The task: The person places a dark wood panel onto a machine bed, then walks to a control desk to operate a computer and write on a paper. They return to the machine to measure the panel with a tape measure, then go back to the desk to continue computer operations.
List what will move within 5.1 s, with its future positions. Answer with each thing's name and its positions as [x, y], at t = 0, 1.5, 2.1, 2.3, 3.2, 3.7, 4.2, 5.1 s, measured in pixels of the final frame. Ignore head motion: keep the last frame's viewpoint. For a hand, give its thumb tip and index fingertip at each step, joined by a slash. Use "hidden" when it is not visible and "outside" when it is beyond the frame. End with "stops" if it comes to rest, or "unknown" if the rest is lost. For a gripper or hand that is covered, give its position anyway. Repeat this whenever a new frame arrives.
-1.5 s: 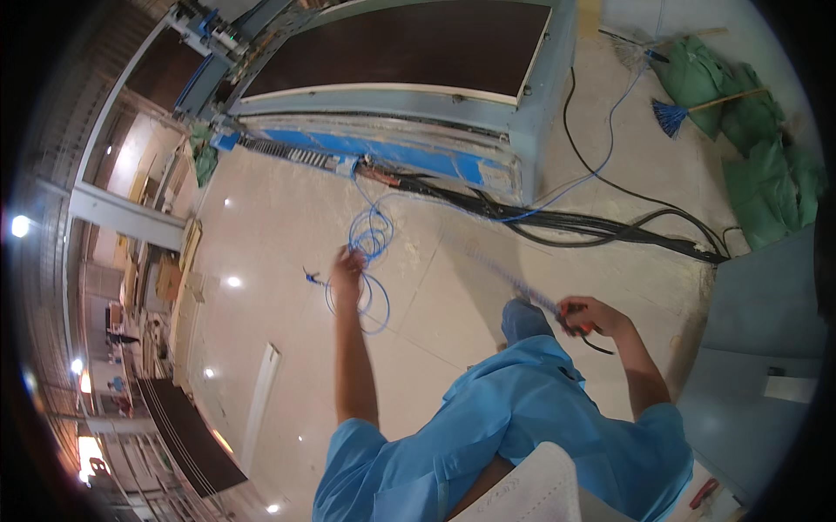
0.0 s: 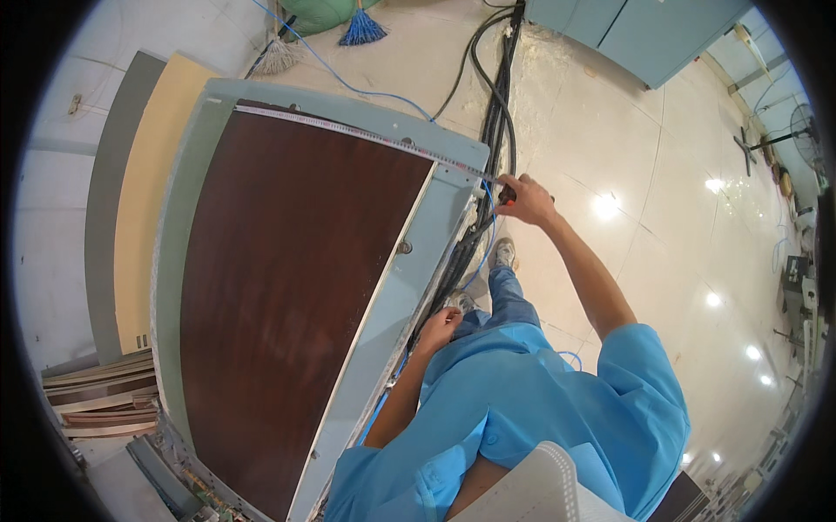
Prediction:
black and orange tape measure: [507, 194] [507, 193] [490, 214] [497, 211] [515, 204] [513, 208] stops
left hand: [460, 316]/[457, 313] [436, 327]/[435, 323] [349, 235]/[330, 221] [350, 235]/[329, 221] [346, 242]/[325, 228] [344, 240]/[323, 226] unknown
right hand: [498, 212]/[502, 181] [499, 211]/[502, 179] [476, 228]/[486, 209] [481, 225]/[489, 205] [503, 222]/[505, 193] stops

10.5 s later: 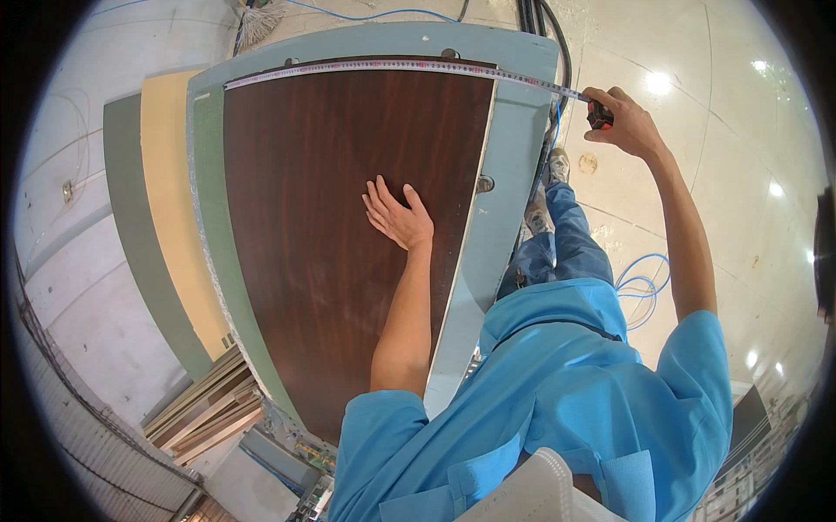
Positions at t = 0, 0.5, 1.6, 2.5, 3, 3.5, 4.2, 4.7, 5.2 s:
black and orange tape measure: [600, 115] [593, 119] [743, 200] hidden hidden hidden hidden hidden hidden
right hand: [593, 136]/[586, 96] [577, 143]/[574, 105] [747, 209]/[734, 186] unknown

